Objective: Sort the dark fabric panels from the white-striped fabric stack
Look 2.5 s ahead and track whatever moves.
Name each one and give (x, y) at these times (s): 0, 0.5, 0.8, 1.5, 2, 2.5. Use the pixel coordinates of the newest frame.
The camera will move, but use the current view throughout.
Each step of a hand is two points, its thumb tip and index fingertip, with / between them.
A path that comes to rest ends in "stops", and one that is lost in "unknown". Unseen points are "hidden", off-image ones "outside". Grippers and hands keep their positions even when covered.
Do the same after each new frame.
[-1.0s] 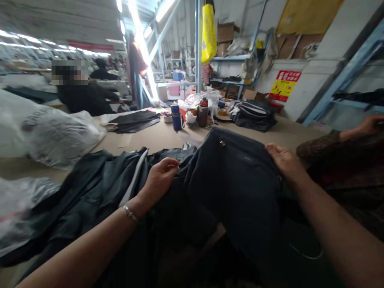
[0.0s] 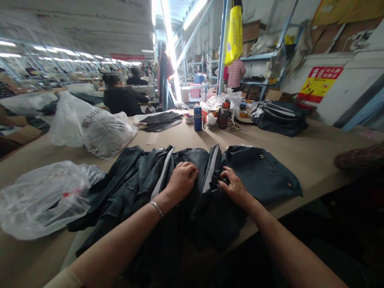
dark fabric panel with zipper: (213, 196) (215, 189) (215, 180) (204, 164) (184, 164) (204, 168)
left hand: (198, 171)/(199, 174) (213, 173)/(208, 173) (208, 163)/(202, 167) (192, 147)/(192, 142) (199, 156)/(201, 161) (205, 172)/(206, 164)
right hand: (218, 180)/(220, 179) (227, 187)/(226, 181) (248, 170)/(245, 171) (215, 132)/(212, 133) (208, 163)/(202, 164) (211, 175)/(210, 169)

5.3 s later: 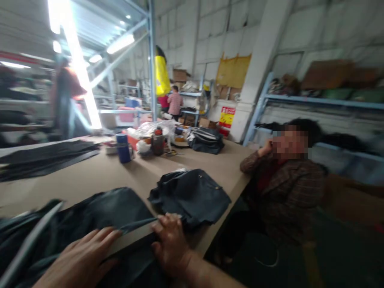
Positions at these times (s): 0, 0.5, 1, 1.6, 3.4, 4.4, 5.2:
dark fabric panel with zipper: (135, 252) (136, 259) (138, 266) (146, 259) (153, 231) (136, 226) (148, 257)

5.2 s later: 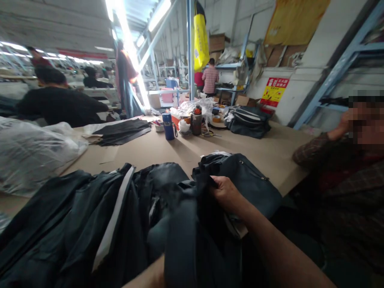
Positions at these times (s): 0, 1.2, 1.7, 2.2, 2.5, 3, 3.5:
dark fabric panel with zipper: (201, 236) hidden (178, 275) (235, 182) (242, 174) (238, 197) (238, 197)
dark fabric panel with zipper: (123, 220) (123, 220) (123, 220) (123, 220) (123, 220) (98, 267) (83, 266)

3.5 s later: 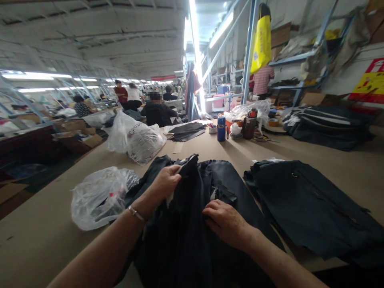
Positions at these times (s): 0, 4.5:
dark fabric panel with zipper: (189, 208) (294, 166)
left hand: (182, 178)/(190, 174) (214, 167)/(209, 171)
right hand: (210, 221)/(203, 220) (349, 133)/(346, 144)

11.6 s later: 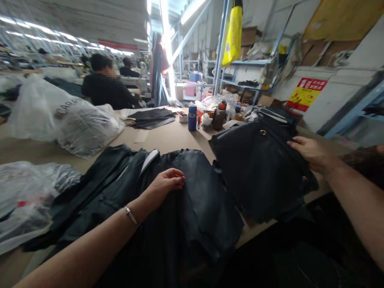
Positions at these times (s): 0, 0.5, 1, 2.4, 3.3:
dark fabric panel with zipper: (263, 168) (264, 185) (258, 184) stops
stack of white-striped dark fabric: (144, 208) (144, 208) (146, 218) (156, 199) (126, 211)
left hand: (185, 179)/(183, 176) (174, 194)/(178, 190) (171, 213)/(169, 210) (155, 171)/(151, 168) (126, 197)/(125, 177)
right hand: (284, 141)/(279, 140) (237, 184)/(238, 176) (190, 196)/(188, 181) (180, 202)/(178, 183) (188, 187)/(187, 184)

